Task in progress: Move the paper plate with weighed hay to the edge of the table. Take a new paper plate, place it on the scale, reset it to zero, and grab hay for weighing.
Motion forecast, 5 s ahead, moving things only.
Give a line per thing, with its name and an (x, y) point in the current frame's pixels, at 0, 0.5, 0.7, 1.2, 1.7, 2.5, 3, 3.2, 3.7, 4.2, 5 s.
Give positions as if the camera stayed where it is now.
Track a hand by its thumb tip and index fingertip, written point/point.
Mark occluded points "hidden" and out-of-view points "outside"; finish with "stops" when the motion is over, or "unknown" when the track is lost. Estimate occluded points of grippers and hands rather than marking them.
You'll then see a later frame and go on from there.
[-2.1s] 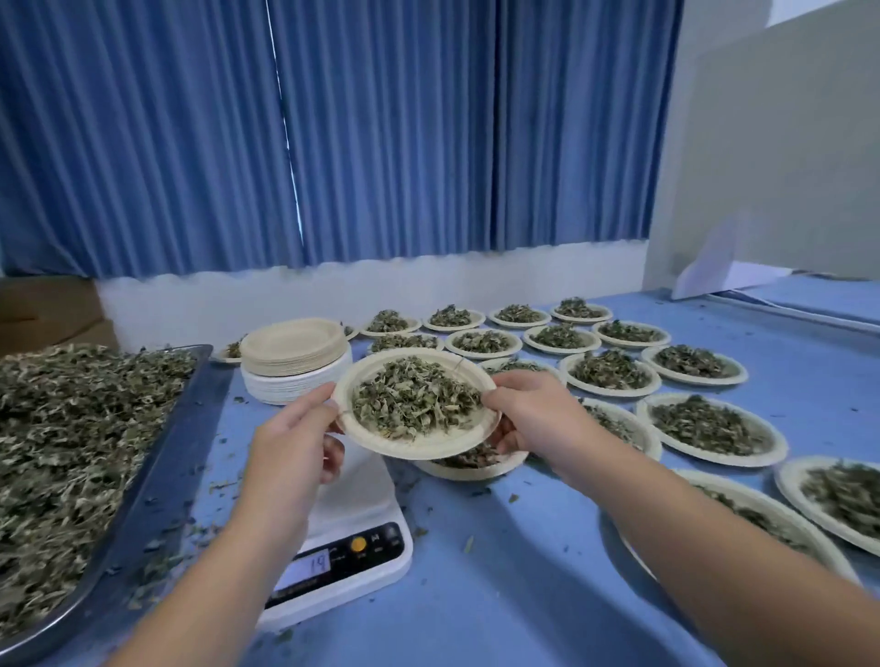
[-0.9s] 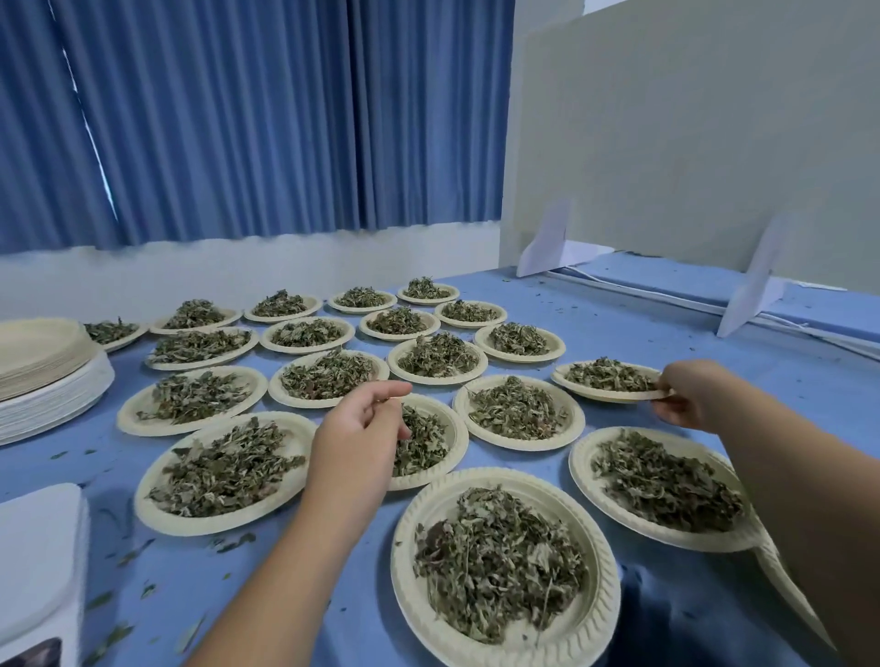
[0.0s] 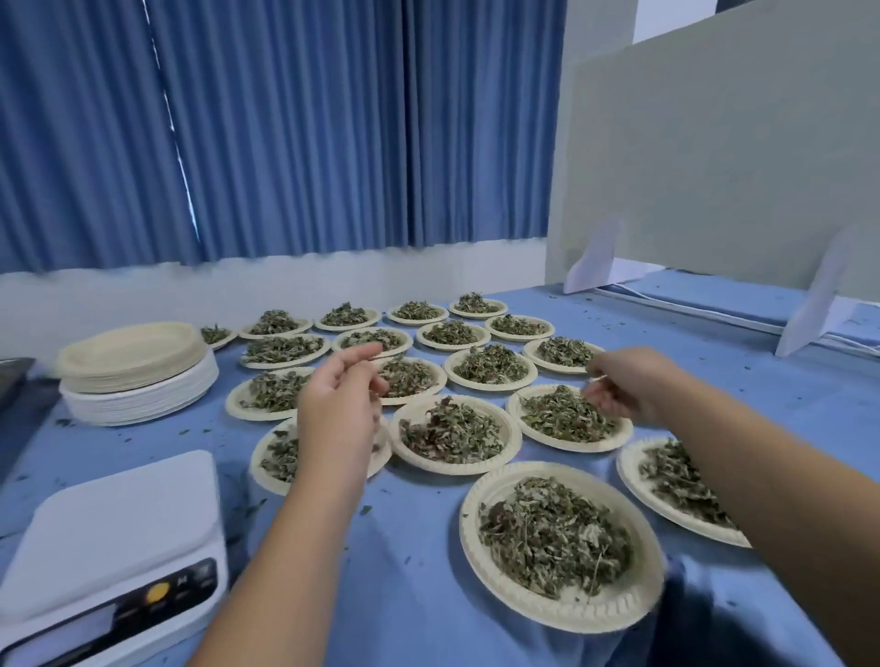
beige paper plate: (131, 349) (131, 349) (131, 349) (131, 349) (127, 350) (99, 341) (129, 452) (128, 487) (119, 508) stops
left hand: (368, 368)/(387, 345) outside/(10, 416) (7, 489)/(28, 463) (18, 497)/(34, 473) (17, 494)/(34, 466) (3, 494)/(20, 472) outside outside outside outside outside
right hand: (592, 373)/(592, 385) (242, 388)/(246, 396) (181, 399)/(181, 407) (106, 362)/(111, 346) (120, 358)/(109, 368) (95, 363)/(90, 367) (129, 486)/(104, 492) (130, 521)/(103, 536) (149, 486)/(129, 499) (193, 453)/(186, 473) (206, 441)/(194, 463)

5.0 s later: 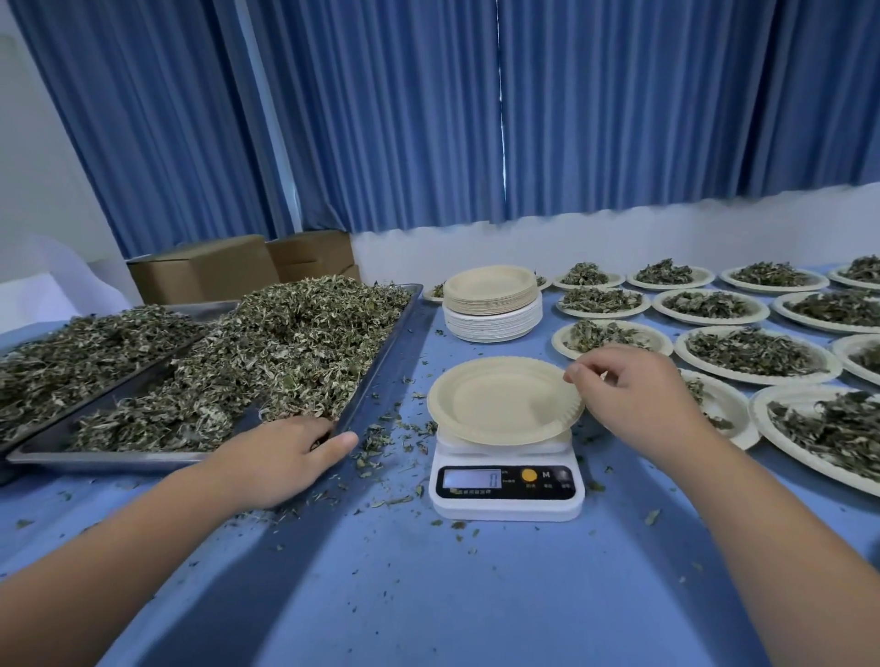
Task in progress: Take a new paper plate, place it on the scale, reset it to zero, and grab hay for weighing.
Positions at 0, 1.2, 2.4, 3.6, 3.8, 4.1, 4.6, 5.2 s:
handful of hay: hidden (374, 339) (497, 403) stops
left hand: (356, 436)/(329, 455) (399, 299)/(394, 324) (392, 421)/(418, 413) (398, 367)/(417, 370) (464, 354)/(475, 324) (367, 332)/(366, 325) (359, 398)/(375, 381) (334, 418)/(366, 404)

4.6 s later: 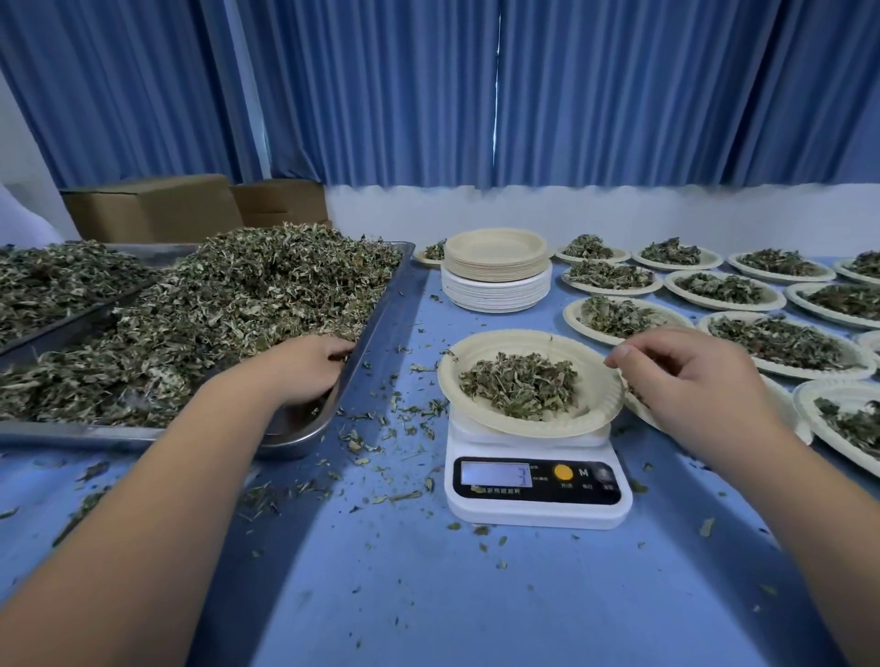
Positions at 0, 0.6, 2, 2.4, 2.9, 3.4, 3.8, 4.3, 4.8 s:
small bunch of hay: hidden (330, 378) (430, 286) (531, 338) hidden hidden hidden hidden hidden
pinch of hay: hidden hidden hidden hidden hidden hidden (322, 375) (315, 351) hidden
left hand: (351, 368)/(369, 349) (320, 390)/(357, 375) (445, 287)/(457, 272) (530, 327)/(538, 279) (344, 348)/(367, 338) (303, 392)/(350, 379) (316, 384)/(337, 371) (311, 350)/(331, 347) (309, 339)/(303, 340)

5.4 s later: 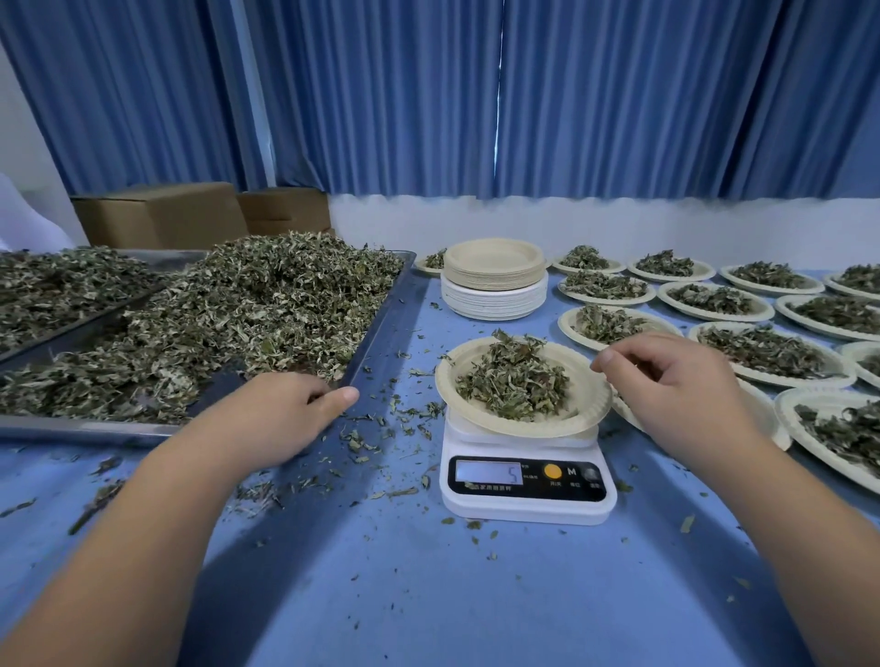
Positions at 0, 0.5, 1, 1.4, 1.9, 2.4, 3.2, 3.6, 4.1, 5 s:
clump of hay: hidden (309, 372) (516, 292) (537, 359) hidden hidden hidden hidden hidden hidden
pinch of hay: hidden hidden hidden hidden hidden hidden (516, 351) (522, 357) (412, 299) hidden
left hand: (355, 384)/(329, 410) (334, 358)/(310, 394) (550, 285)/(526, 314) (562, 293)/(566, 297) (400, 327)/(406, 321) (406, 338)/(413, 335) (540, 369)/(549, 332) (533, 368)/(550, 362) (423, 303)/(438, 292) (429, 346)/(443, 335)
right hand: (599, 352)/(591, 372) (604, 350)/(597, 371) (617, 342)/(607, 366) (614, 344)/(609, 368) (607, 347)/(600, 369) (603, 358)/(593, 358) (611, 343)/(607, 348) (621, 343)/(611, 349) stops

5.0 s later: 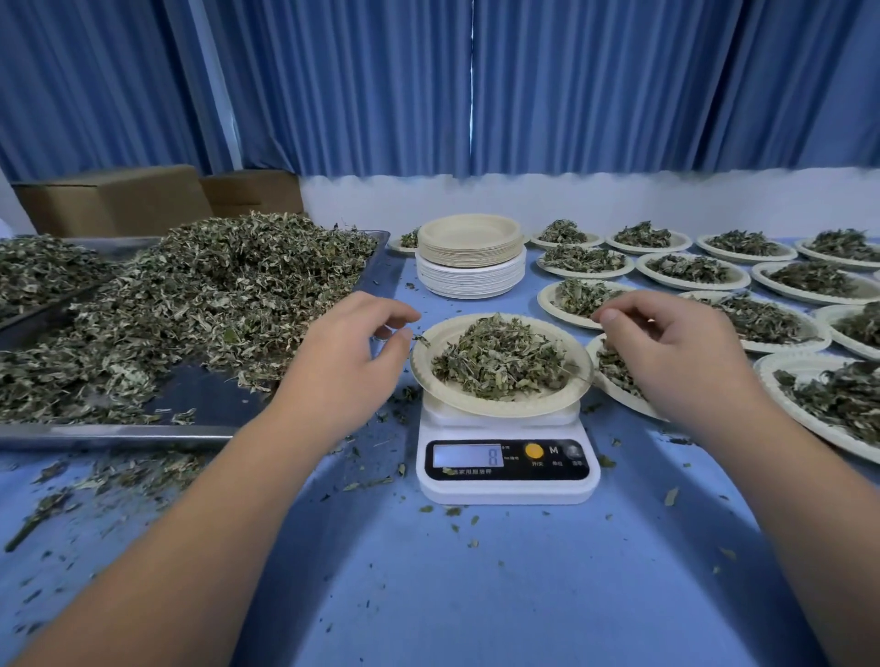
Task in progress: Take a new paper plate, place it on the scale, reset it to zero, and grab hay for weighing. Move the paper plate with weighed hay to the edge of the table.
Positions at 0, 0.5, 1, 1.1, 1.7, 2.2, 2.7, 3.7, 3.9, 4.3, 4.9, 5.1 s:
beige paper plate: (500, 364) (500, 364) (500, 364) (500, 364) (500, 364) (500, 364) (500, 364) (501, 344) (522, 341) (854, 303) hidden hidden
pinch of hay: hidden hidden hidden (552, 364) (520, 296) (286, 285) hidden hidden hidden hidden hidden hidden
left hand: (402, 327)/(416, 314) (452, 321)/(463, 296) (558, 376)/(590, 344) (557, 382)/(584, 355) (524, 302)/(543, 292) (292, 281)/(299, 273) (373, 309)/(384, 294) (418, 315)/(425, 309) (433, 305)/(438, 298) (674, 279)/(674, 269) outside outside
right hand: (606, 311)/(591, 318) (616, 310)/(597, 316) (619, 305)/(602, 314) (615, 306)/(600, 315) (615, 308)/(598, 315) (616, 312)/(598, 320) (604, 324)/(588, 332) (592, 333)/(577, 330) (618, 336)/(601, 332) outside unknown

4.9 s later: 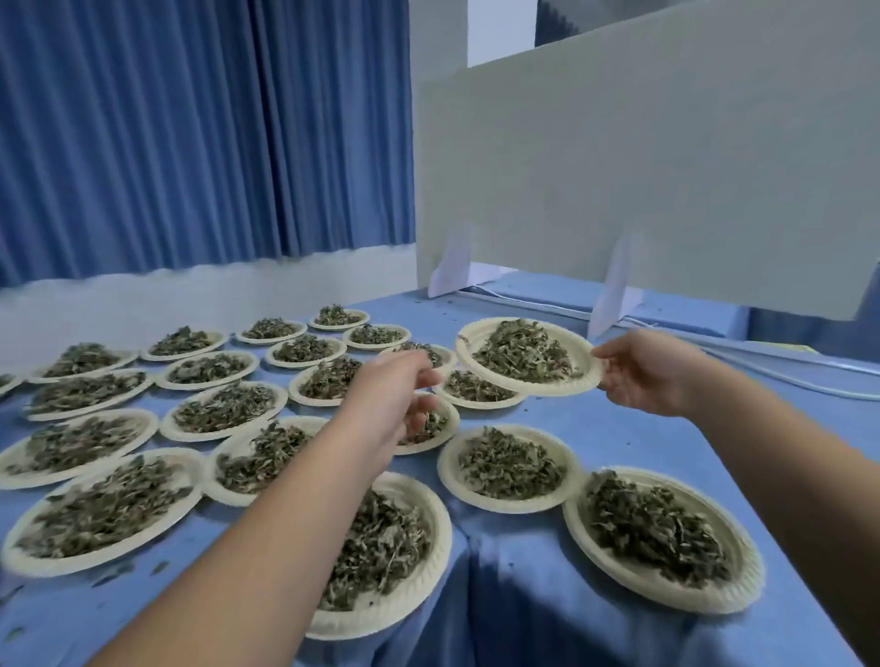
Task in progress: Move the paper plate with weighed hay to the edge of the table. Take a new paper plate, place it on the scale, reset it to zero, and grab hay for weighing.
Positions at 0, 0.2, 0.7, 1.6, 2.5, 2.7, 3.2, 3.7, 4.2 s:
beige paper plate: (529, 355) (587, 374) (578, 412) (574, 426) hidden hidden hidden hidden hidden
left hand: (428, 362)/(435, 361) (454, 365)/(465, 359) (439, 373)/(455, 359) (154, 396)/(180, 379) outside outside outside outside outside
right hand: (593, 359)/(597, 361) (650, 386)/(648, 389) (635, 423)/(632, 423) (367, 380)/(367, 389) outside outside outside outside outside

